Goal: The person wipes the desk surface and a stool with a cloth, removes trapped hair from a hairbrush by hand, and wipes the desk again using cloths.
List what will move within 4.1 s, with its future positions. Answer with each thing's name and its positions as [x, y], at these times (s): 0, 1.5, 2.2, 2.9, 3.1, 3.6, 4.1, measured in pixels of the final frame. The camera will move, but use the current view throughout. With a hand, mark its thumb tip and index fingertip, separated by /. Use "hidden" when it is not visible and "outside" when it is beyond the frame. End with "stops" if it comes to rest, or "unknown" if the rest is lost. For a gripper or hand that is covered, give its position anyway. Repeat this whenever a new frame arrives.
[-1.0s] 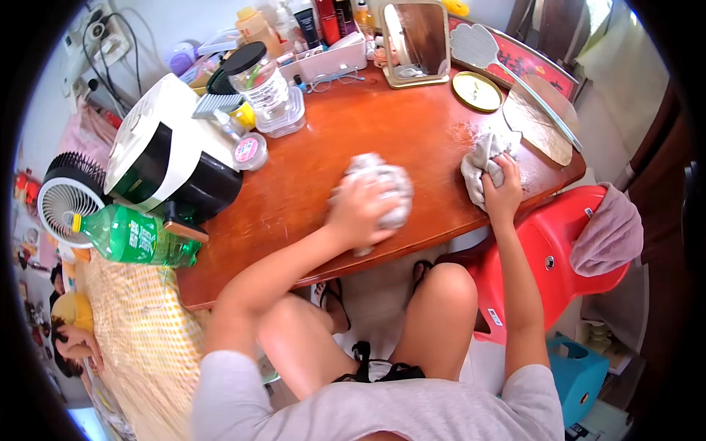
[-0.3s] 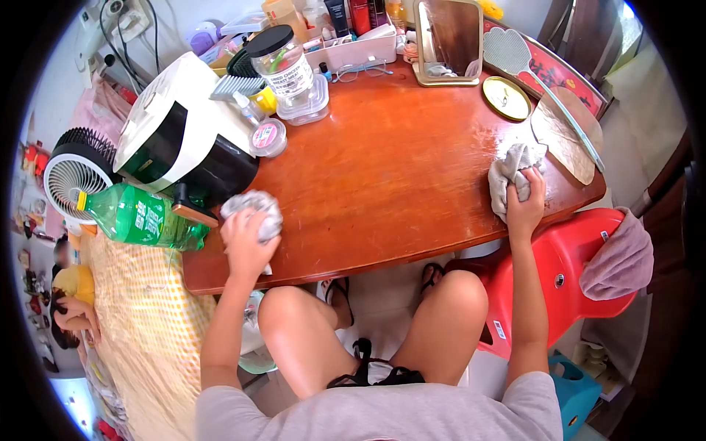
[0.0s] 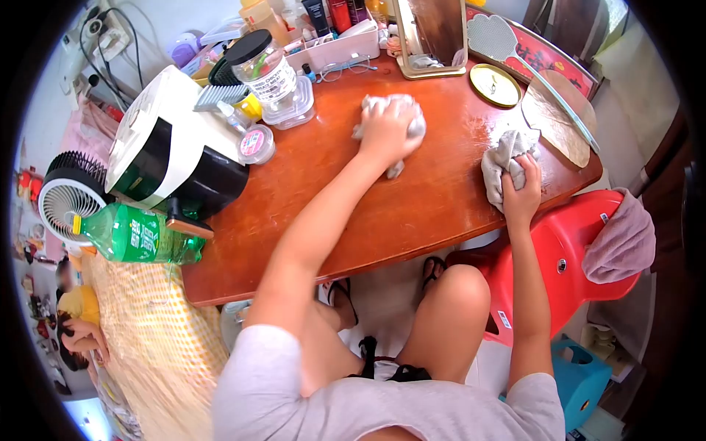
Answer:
crumpled white cloth: [392, 127] [369, 162] [367, 161] [209, 301] [217, 279] [338, 164] [237, 245]
light grey cloth: [507, 163] [523, 169] [551, 183] [258, 251] [278, 253] [518, 161] [281, 218]
left hand: [414, 137]/[414, 114] [389, 170]/[385, 150] [392, 168]/[384, 150] [225, 302]/[206, 298] [244, 279]/[225, 269] [373, 173]/[365, 148] [253, 242]/[234, 230]
right hand: [509, 174]/[518, 160] [529, 168]/[537, 143] [557, 183]/[564, 172] [249, 263]/[239, 252] [287, 263]/[268, 252] [522, 156]/[527, 141] [283, 234]/[267, 219]

